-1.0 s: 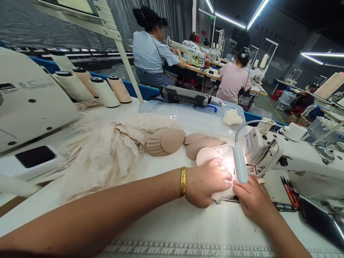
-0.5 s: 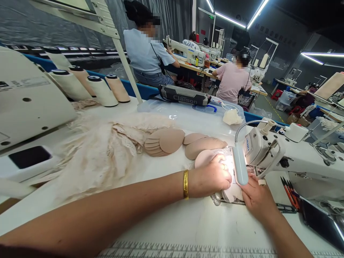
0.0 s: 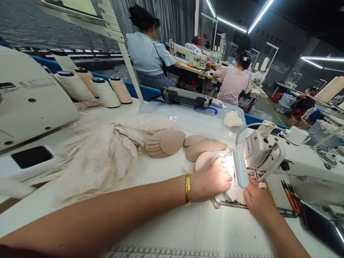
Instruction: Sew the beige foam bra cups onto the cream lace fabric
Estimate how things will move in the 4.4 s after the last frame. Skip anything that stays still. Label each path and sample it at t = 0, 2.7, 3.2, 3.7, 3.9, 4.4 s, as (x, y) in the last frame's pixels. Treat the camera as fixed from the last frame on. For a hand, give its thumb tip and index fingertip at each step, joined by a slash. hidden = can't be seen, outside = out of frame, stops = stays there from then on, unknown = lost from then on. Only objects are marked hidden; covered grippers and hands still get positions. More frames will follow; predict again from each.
cream lace piece with sewn foam cups: (220, 165) (221, 163) (222, 162) (220, 158) (221, 163) (169, 250)
left hand: (228, 181)/(232, 185) (223, 185)/(224, 190) (232, 181)/(230, 183) (229, 176)/(230, 176) (209, 180)/(211, 182) outside
right hand: (249, 187)/(238, 175) (244, 189)/(239, 191) (243, 189)/(238, 188) (244, 187)/(237, 184) (239, 197)/(230, 192) outside/(176, 230)

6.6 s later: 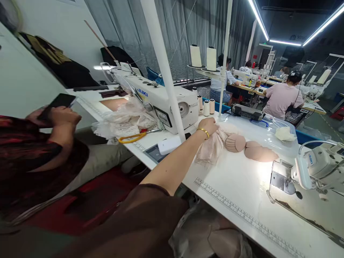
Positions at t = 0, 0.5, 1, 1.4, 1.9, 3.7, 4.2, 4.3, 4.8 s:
cream lace piece: (216, 135) (229, 137) (244, 139) (266, 189) (269, 194) (263, 190) (277, 205) (278, 200) (275, 187)
beige foam bra cup: (261, 154) (261, 154) (261, 154) (261, 154) (261, 154) (261, 145) (264, 199) (276, 196) (275, 184)
black thread snips: hidden hidden hidden (325, 227) (269, 201) (326, 214) stops

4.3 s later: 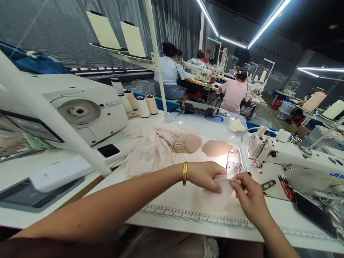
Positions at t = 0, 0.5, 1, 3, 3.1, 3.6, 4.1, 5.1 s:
cream lace piece: (228, 192) (229, 180) (233, 180) (233, 160) (233, 159) (215, 192) (223, 193) (228, 207)
beige foam bra cup: (226, 189) (229, 177) (233, 177) (232, 159) (232, 158) (217, 191) (227, 191) (232, 195)
left hand: (220, 194)/(222, 186) (222, 180)/(220, 185) (227, 178)/(225, 182) unknown
right hand: (232, 183)/(231, 185) (235, 181)/(229, 185) (243, 182)/(235, 181) (243, 178)/(238, 179) (241, 177)/(238, 178) (228, 203)/(228, 190) (232, 193)/(241, 177) (242, 180)/(236, 184)

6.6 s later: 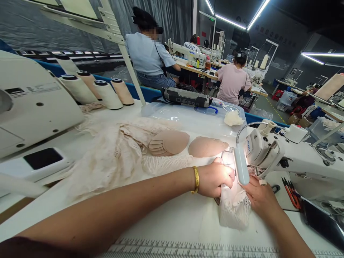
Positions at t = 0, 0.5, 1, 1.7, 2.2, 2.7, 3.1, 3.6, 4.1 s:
cream lace piece: (235, 203) (234, 199) (234, 191) (230, 177) (232, 182) (229, 175) (230, 177) (230, 173) (228, 171)
beige foam bra cup: (234, 193) (232, 188) (230, 180) (229, 173) (231, 188) (229, 175) (230, 176) (230, 173) (228, 171)
left hand: (222, 189)/(223, 194) (218, 188)/(219, 191) (223, 180)/(222, 184) (223, 190)/(224, 184) (218, 189)/(226, 191) (220, 178)/(229, 183) (218, 177)/(226, 183) (217, 179)/(228, 184) (222, 180)/(229, 183)
right hand: (250, 187)/(238, 186) (252, 187)/(240, 188) (254, 182)/(245, 174) (249, 182)/(241, 180) (254, 188)/(250, 192) (244, 183)/(238, 179) (248, 182)/(244, 179) (251, 180)/(248, 175) (252, 181)/(250, 179)

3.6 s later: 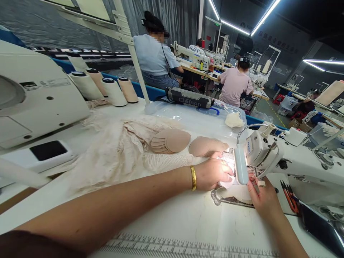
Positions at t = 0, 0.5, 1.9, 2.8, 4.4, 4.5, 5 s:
cream lace piece: (229, 173) (228, 172) (224, 158) stops
beige foam bra cup: (229, 173) (228, 172) (226, 158) (229, 159) stops
cream lace piece: (167, 161) (167, 161) (167, 161) (203, 213) (202, 220) stops
left hand: (216, 180)/(226, 185) (221, 181)/(228, 184) (226, 184)/(225, 184) (201, 213)/(198, 205) unknown
right hand: (249, 182)/(247, 177) (250, 182)/(248, 181) (242, 187)/(236, 182) (208, 215)/(212, 202) (218, 189)/(218, 199) stops

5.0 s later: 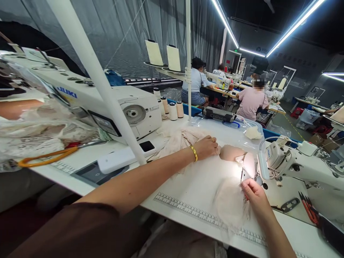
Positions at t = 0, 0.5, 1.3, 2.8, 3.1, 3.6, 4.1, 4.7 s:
cream lace piece: (232, 204) (232, 204) (231, 204) (246, 224) (244, 187) stops
beige foam bra cup: hidden hidden (211, 154) (230, 209) (241, 178) (248, 181) stops
left hand: (216, 152)/(215, 153) (213, 154)/(214, 153) (211, 158)/(210, 158) (233, 202)/(235, 194) (232, 173)/(228, 173) (238, 188)/(237, 190) (243, 188)/(239, 190) (243, 188)/(242, 190)
right hand: (243, 182)/(242, 191) (242, 183)/(242, 191) (241, 184)/(241, 192) (247, 191)/(249, 199) (254, 189)/(251, 192) (256, 190)/(252, 196) (257, 195)/(249, 194) (256, 195)/(249, 193)

